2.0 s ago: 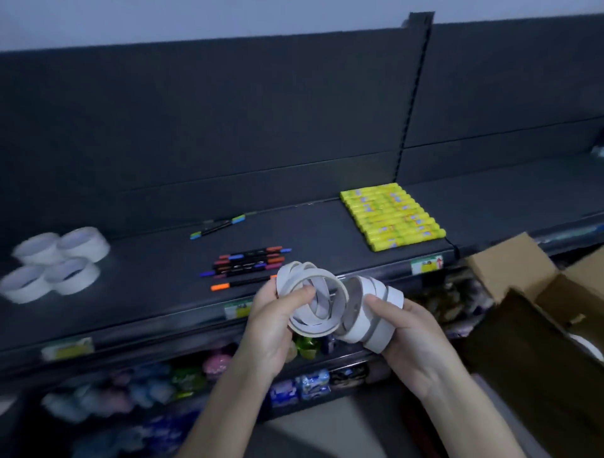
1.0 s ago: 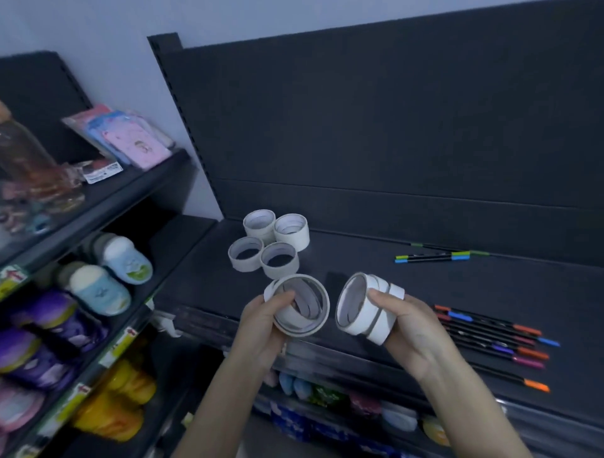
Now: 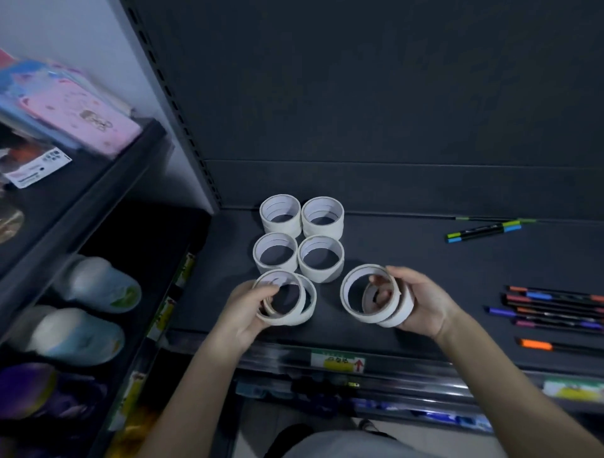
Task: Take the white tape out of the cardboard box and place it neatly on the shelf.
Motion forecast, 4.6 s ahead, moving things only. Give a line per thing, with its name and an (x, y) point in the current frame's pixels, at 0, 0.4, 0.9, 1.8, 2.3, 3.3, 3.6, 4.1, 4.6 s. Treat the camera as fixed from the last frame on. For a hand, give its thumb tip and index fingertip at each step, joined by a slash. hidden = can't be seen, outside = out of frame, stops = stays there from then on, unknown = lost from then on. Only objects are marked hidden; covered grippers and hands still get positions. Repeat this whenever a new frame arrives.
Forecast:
bunch of white tape rolls: (285, 297) (282, 296) (286, 291) (288, 283) (287, 296) (287, 296) (286, 292) (289, 292) (283, 293)
bunch of white tape rolls: (376, 296) (380, 296) (371, 291) (363, 284) (377, 295) (363, 293) (363, 302) (349, 297) (337, 300)
left hand: (280, 290)/(284, 287) (294, 304)/(265, 257) (301, 313)/(268, 255) (301, 303)/(272, 246) (291, 261)/(263, 213) (290, 264)/(259, 216) (291, 291)/(261, 237) (306, 309)/(270, 260) (293, 314)/(265, 261)
right hand: (381, 270)/(374, 280) (388, 273)/(377, 281) (386, 265)/(379, 280) (345, 304)/(378, 249) (303, 263)/(333, 220) (346, 299)/(369, 247) (348, 326)/(377, 260) (338, 307)/(362, 267) (323, 328)/(349, 266)

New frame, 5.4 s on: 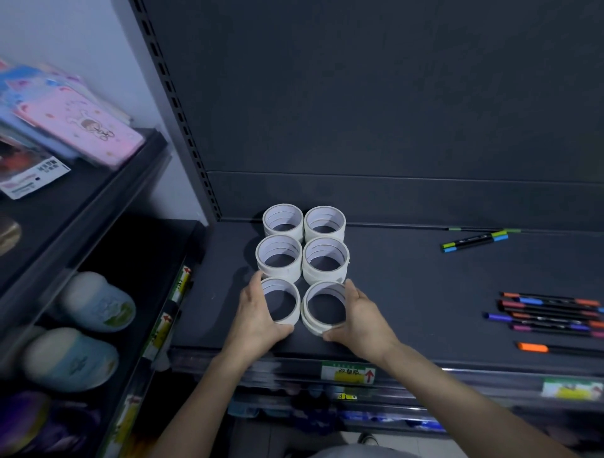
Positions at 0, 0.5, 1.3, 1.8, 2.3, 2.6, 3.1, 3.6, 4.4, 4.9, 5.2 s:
left hand: (294, 324)/(261, 267) (295, 322)/(263, 267) (292, 319)/(267, 271) (366, 337)/(368, 320) outside outside outside outside outside outside outside
right hand: (321, 333)/(339, 282) (320, 333)/(336, 278) (323, 331)/(349, 277) (427, 365)/(430, 361) outside outside outside unknown

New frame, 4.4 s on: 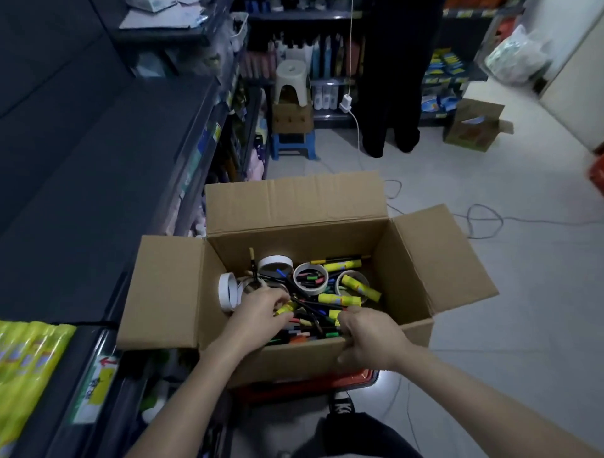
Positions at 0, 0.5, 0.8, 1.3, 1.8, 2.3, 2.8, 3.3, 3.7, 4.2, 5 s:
bunch of white tape rolls: (234, 292) (234, 292) (234, 287) (248, 296) (244, 305) (263, 315) (265, 300) (279, 286) (270, 295) (250, 287) (234, 297)
bunch of white tape rolls: (352, 285) (352, 285) (341, 283) (350, 285) (337, 279) (321, 296) (322, 294) (329, 290) (332, 289) (316, 288) (274, 273)
left hand: (294, 306)/(293, 294) (294, 291)/(292, 284) (256, 282)/(252, 275) (237, 289)/(234, 269) (234, 300)/(240, 305) (250, 307)/(256, 302) (252, 293)/(261, 278) (273, 281)/(272, 265) (269, 288)/(263, 276) (246, 274)/(243, 271) (227, 276)/(233, 270)
right hand: (342, 355)/(352, 334) (334, 297)/(343, 302) (341, 279)/(337, 279) (352, 281)/(348, 274) (346, 260)/(346, 260) (323, 282)/(308, 280) (330, 287)/(324, 288) (324, 284)/(336, 280) (328, 278)/(336, 282) (315, 279)/(318, 281) (272, 288)/(277, 276)

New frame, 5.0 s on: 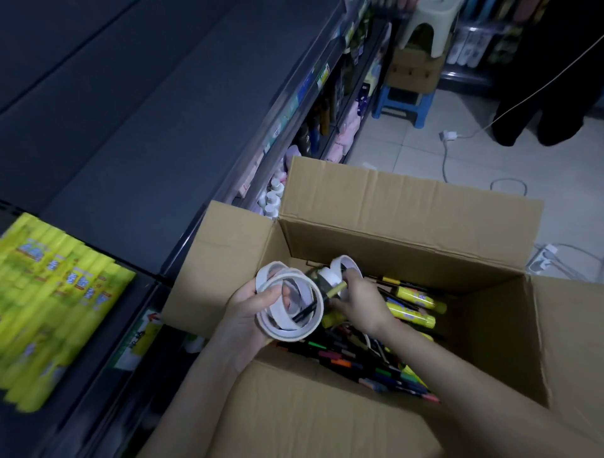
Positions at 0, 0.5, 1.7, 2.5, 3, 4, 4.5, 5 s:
bunch of white tape rolls: (288, 302) (263, 298) (301, 302) (344, 295) (328, 303) outside hidden hidden
bunch of white tape rolls: (340, 278) (319, 278) (363, 296) (410, 299) (396, 296) outside outside hidden
left hand: (288, 289)/(296, 279) (261, 289)/(262, 270) (309, 294)/(304, 279) (348, 297)/(346, 261) (339, 297)/(332, 277) outside unknown
right hand: (332, 298)/(342, 286) (320, 304)/(313, 300) (358, 293)/(356, 286) (397, 291)/(397, 283) (385, 301)/(374, 284) outside unknown

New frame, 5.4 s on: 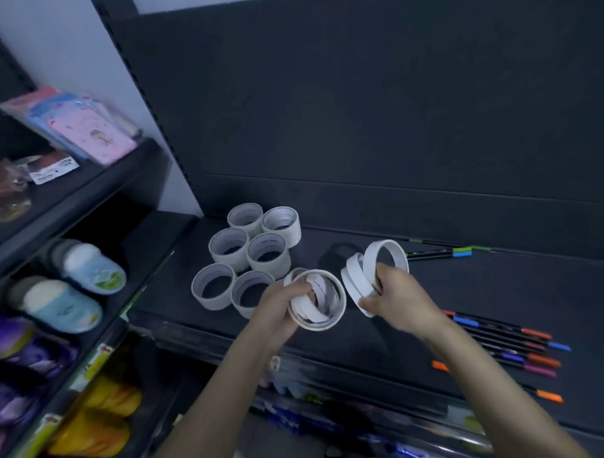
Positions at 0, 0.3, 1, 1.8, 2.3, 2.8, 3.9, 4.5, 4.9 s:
bunch of white tape rolls: (315, 299) (320, 293) (323, 280) (326, 268) (328, 262) (319, 235) (312, 226) stops
bunch of white tape rolls: (374, 275) (367, 263) (364, 281) (367, 280) (363, 271) (354, 240) (341, 240) (313, 255) (303, 255)
left hand: (314, 287)/(316, 282) (316, 286)/(322, 278) (334, 286)/(319, 247) (325, 288)/(332, 237) (324, 278)/(337, 228) (316, 253)/(324, 207) (301, 232)/(311, 234) (259, 239)/(249, 209) (245, 250)/(222, 228)
right hand: (364, 298)/(373, 293) (363, 288)/(367, 285) (364, 301)/(371, 292) (365, 294)/(392, 249) (352, 291)/(382, 245) (344, 258)/(377, 219) (332, 259)/(359, 219) (302, 278)/(341, 236) (291, 275)/(319, 245)

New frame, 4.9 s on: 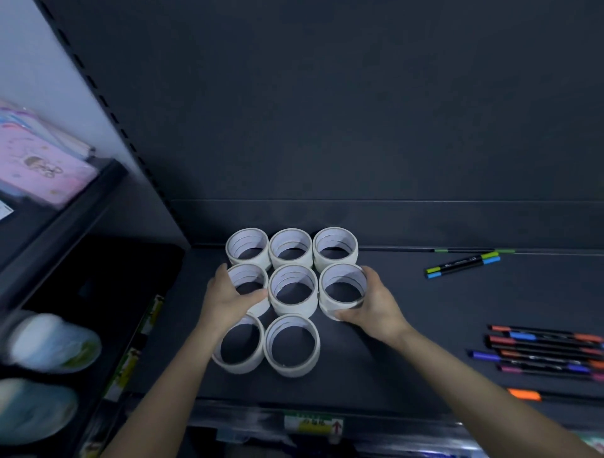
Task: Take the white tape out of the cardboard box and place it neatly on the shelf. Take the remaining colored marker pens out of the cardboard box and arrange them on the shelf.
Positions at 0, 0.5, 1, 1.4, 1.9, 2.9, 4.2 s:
left hand: (267, 291)/(228, 265) (267, 295)/(232, 274) (263, 296)/(217, 267) (263, 289)/(240, 251) (354, 342)/(358, 319) outside outside
right hand: (331, 314)/(351, 271) (330, 317)/(354, 269) (329, 320)/(357, 274) (341, 316)/(379, 271) (422, 384)/(424, 372) unknown

